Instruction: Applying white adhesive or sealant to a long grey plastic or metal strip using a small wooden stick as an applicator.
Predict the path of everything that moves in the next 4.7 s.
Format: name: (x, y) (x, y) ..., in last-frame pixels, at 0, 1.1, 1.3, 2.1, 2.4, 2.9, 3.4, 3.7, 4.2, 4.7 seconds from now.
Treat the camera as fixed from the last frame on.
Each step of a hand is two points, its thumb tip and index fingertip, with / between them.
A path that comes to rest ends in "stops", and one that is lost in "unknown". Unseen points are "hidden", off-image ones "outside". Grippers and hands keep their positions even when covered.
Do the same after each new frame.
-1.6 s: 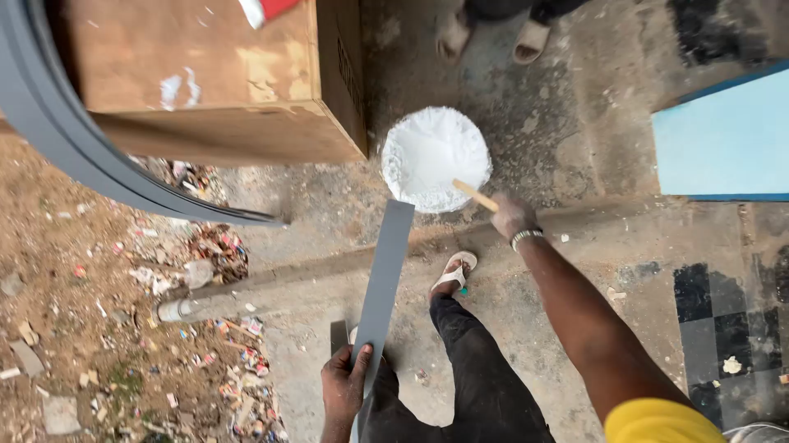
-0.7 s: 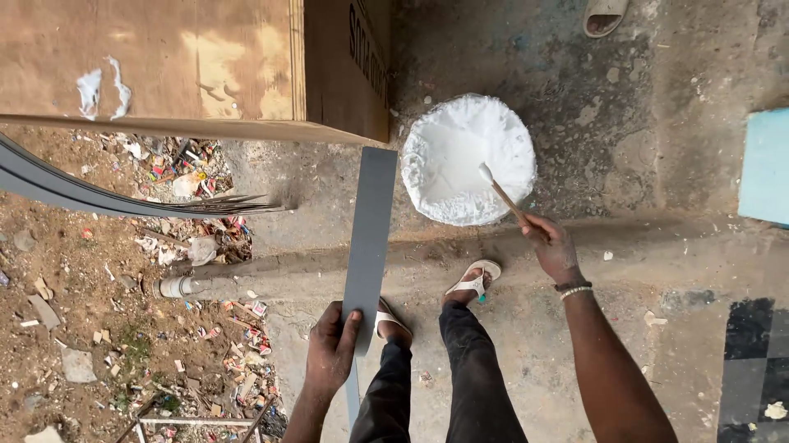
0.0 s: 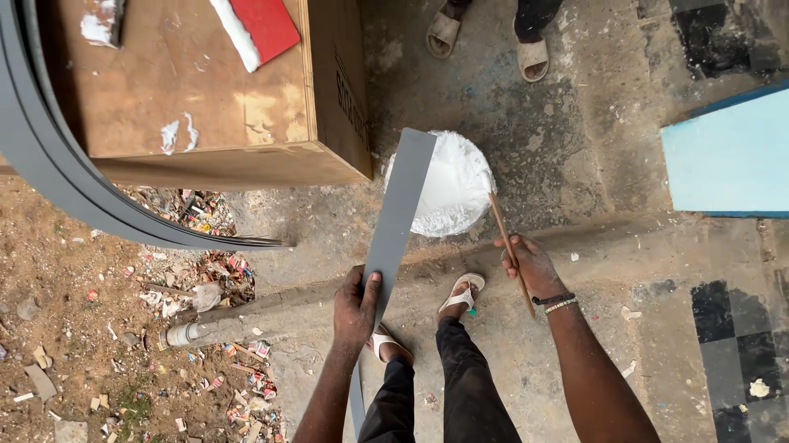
long grey strip: (386, 252) (418, 262) (420, 283) (430, 304) (436, 311) (424, 311) (429, 311) (429, 305) stops
wooden applicator stick: (510, 249) (481, 216) (491, 239) (514, 280) (566, 237) (533, 241) (595, 241) (638, 197) (605, 205) (583, 233)
left hand: (375, 273)/(375, 273) (412, 282)/(414, 279) (415, 293)/(422, 281) (438, 280)/(445, 270) (446, 282)/(452, 275) (430, 287)/(439, 281) (436, 287)/(442, 277) (436, 287)/(443, 280) (440, 287)/(446, 280) (437, 283)/(443, 274)
right hand: (515, 237)/(497, 246) (492, 248)/(499, 221) (506, 275)/(511, 246) (541, 299)/(524, 283) (595, 276)/(585, 237) (548, 272)/(544, 238) (587, 255)/(581, 226) (620, 209)/(624, 178) (589, 216)/(582, 183) (566, 246)/(560, 214)

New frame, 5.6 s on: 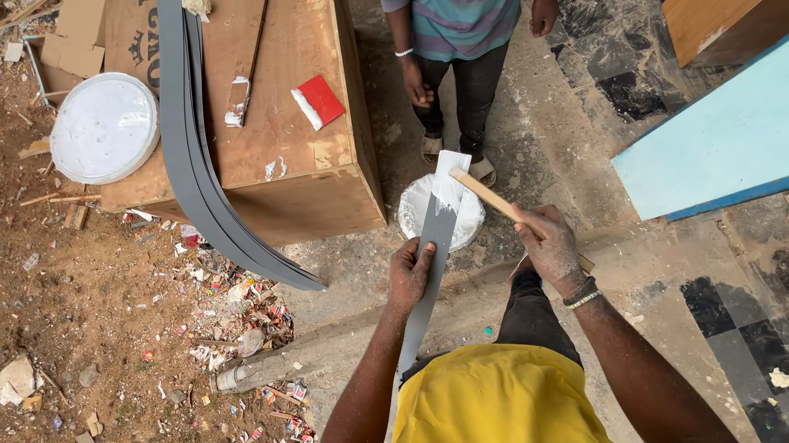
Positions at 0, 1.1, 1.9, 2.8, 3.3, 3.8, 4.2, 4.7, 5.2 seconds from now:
long grey strip: (432, 261) (432, 251) (442, 241) (426, 183) (421, 187) (421, 190) (423, 191) (428, 192) (428, 206)
wooden applicator stick: (520, 218) (508, 246) (499, 193) (474, 237) (479, 237) (484, 237) (489, 239) (464, 165) (470, 214)
left hand: (432, 243)/(438, 244) (435, 222)/(443, 229) (442, 256)/(443, 257) (408, 227)/(404, 232) (409, 228)/(406, 233) (412, 227)/(408, 231) (413, 229)/(409, 235) (418, 231)/(415, 237) (422, 243)/(420, 245)
right hand: (517, 227)/(516, 205) (522, 261)/(514, 244) (515, 210)/(510, 191) (459, 238)/(465, 239) (489, 241)/(481, 238) (490, 236)/(477, 238) (494, 239)/(480, 240) (473, 176)/(465, 171) (478, 225)/(476, 213)

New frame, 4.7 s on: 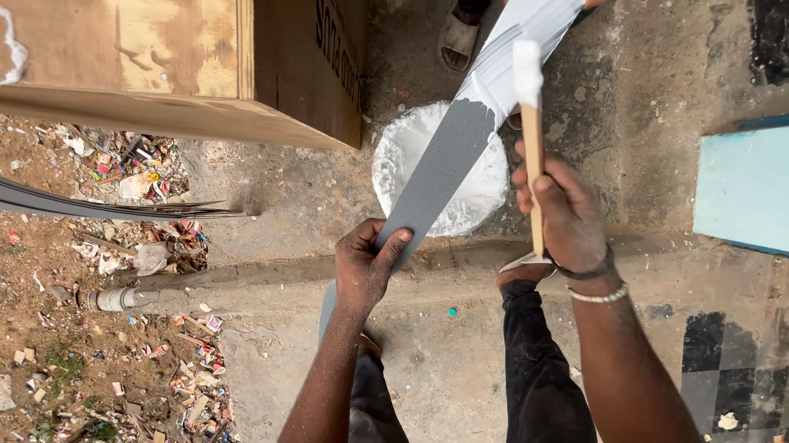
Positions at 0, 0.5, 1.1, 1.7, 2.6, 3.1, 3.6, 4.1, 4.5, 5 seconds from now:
long grey strip: (444, 162) (436, 197) (418, 248) (419, 283) (437, 283) (430, 284) (397, 311) (382, 320) (410, 318) (416, 317)
wooden applicator stick: (533, 148) (504, 227) (485, 299) (494, 209) (540, 224) (489, 359) (510, 271) (448, 390) (502, 249) (487, 402)
left hand: (407, 233)/(401, 234) (408, 264)/(404, 256) (398, 293)/(397, 288) (404, 318)/(405, 308) (398, 343)/(398, 332) (377, 347)/(380, 332) (354, 387)/(355, 372) (340, 391)/(344, 373) (370, 400)/(370, 381) (376, 404)/(374, 387)
right hand: (541, 181)/(528, 159) (511, 256)/(512, 225) (491, 300)/(474, 300) (513, 240)/(498, 202) (553, 252)/(549, 217) (495, 383)/(496, 351) (518, 302)/(520, 261) (459, 410)/(456, 388) (524, 294)/(513, 254) (497, 420)/(492, 404)

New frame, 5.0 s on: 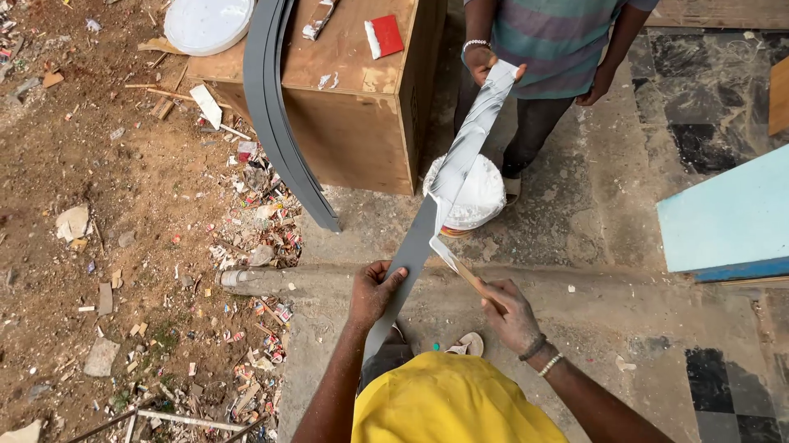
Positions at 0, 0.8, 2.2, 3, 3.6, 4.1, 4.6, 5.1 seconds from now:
long grey strip: (434, 212) (423, 209) (436, 204) (435, 203) (441, 206) (441, 205) (420, 209) (406, 217)
wooden applicator stick: (476, 282) (443, 257) (490, 165) (475, 189) (473, 264) (438, 249) (447, 237) (412, 297)
left hand: (404, 271)/(403, 269) (390, 265)/(391, 263) (394, 271)/(395, 268) (393, 269)/(394, 267) (392, 275)/(392, 277) (392, 278)/(393, 278) (367, 287)/(368, 286) (351, 272)/(356, 267)
right hand: (484, 301)/(479, 280) (450, 281)/(449, 259) (509, 186)/(506, 165) (488, 212)/(481, 191) (481, 285)/(477, 268) (446, 275)/(445, 254) (457, 264)/(455, 243) (417, 321)/(417, 300)

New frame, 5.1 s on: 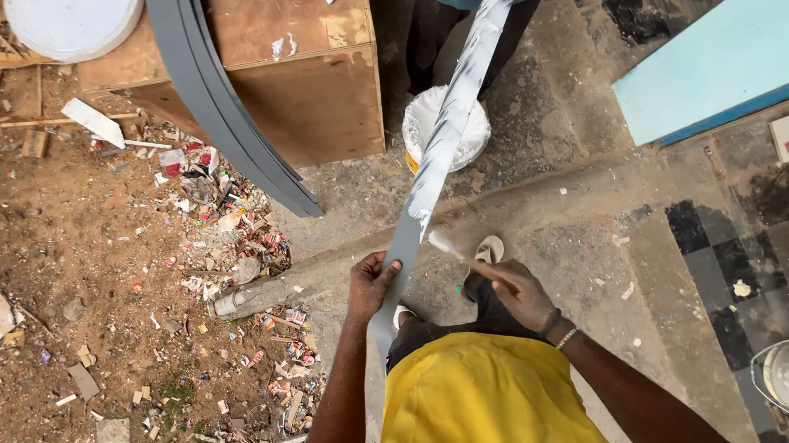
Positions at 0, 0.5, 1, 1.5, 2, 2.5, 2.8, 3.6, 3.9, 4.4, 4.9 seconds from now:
long grey strip: (428, 185) (457, 150) (459, 144) (467, 135) (476, 129) (469, 128) (464, 121) (441, 141) (443, 139) (451, 151) (456, 147)
wooden applicator stick: (475, 262) (524, 166) (491, 155) (502, 177) (506, 168) (513, 165) (482, 164) (482, 233) (494, 151) (461, 180) (509, 140)
left hand: (397, 264)/(396, 256) (404, 248)/(402, 247) (409, 227)/(405, 229) (419, 222)/(416, 225) (429, 207)/(424, 208) (431, 200)/(424, 201) (432, 206)/(428, 206) (427, 249)/(424, 245) (415, 249)/(414, 245) (427, 252)/(424, 248) (429, 266)/(427, 263)
right hand: (491, 283)/(481, 263) (515, 167)/(513, 162) (477, 157)/(478, 153) (502, 166)/(494, 163) (508, 160)/(493, 163) (521, 161)/(502, 163) (493, 179)/(483, 169) (481, 217)/(469, 227) (511, 173)/(499, 155) (478, 201)/(468, 179) (522, 160)/(515, 145)

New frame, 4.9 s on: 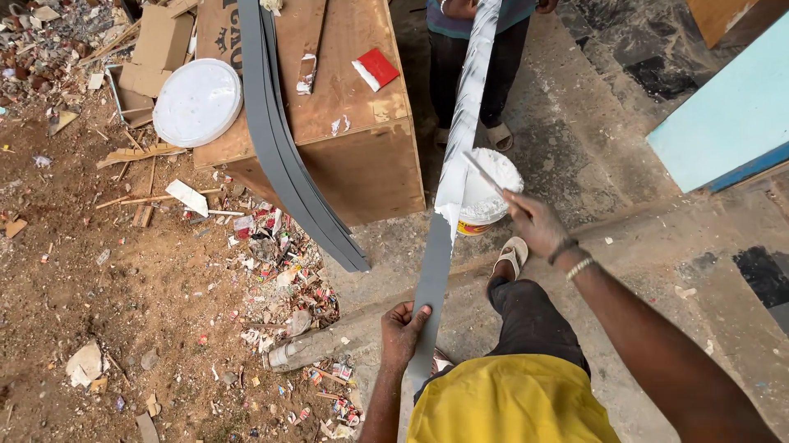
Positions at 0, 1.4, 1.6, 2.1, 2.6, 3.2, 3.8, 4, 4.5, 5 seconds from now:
long grey strip: (450, 197) (467, 230) (466, 216) (472, 219) (455, 246) (447, 250) (418, 252) (425, 233) (430, 237) (442, 210)
wooden applicator stick: (499, 190) (481, 289) (512, 339) (504, 224) (508, 337) (456, 315) (533, 258) (512, 224) (488, 224) (497, 207)
left hand: (426, 309)/(426, 307) (449, 340)/(450, 335) (447, 342)/(448, 338) (471, 334)/(471, 335) (444, 343)/(445, 342) (428, 356)/(430, 352) (400, 330)/(401, 330) (404, 333)/(405, 334) (412, 335)/(411, 339) (412, 304)/(414, 309)
right hand: (512, 207)/(506, 194) (504, 313)/(490, 289) (535, 350)/(516, 329) (523, 237)/(504, 223) (528, 354)/(511, 335) (472, 341)/(455, 318) (544, 279)/(541, 263) (517, 232)/(517, 225) (476, 221)/(477, 220) (504, 211)/(499, 210)

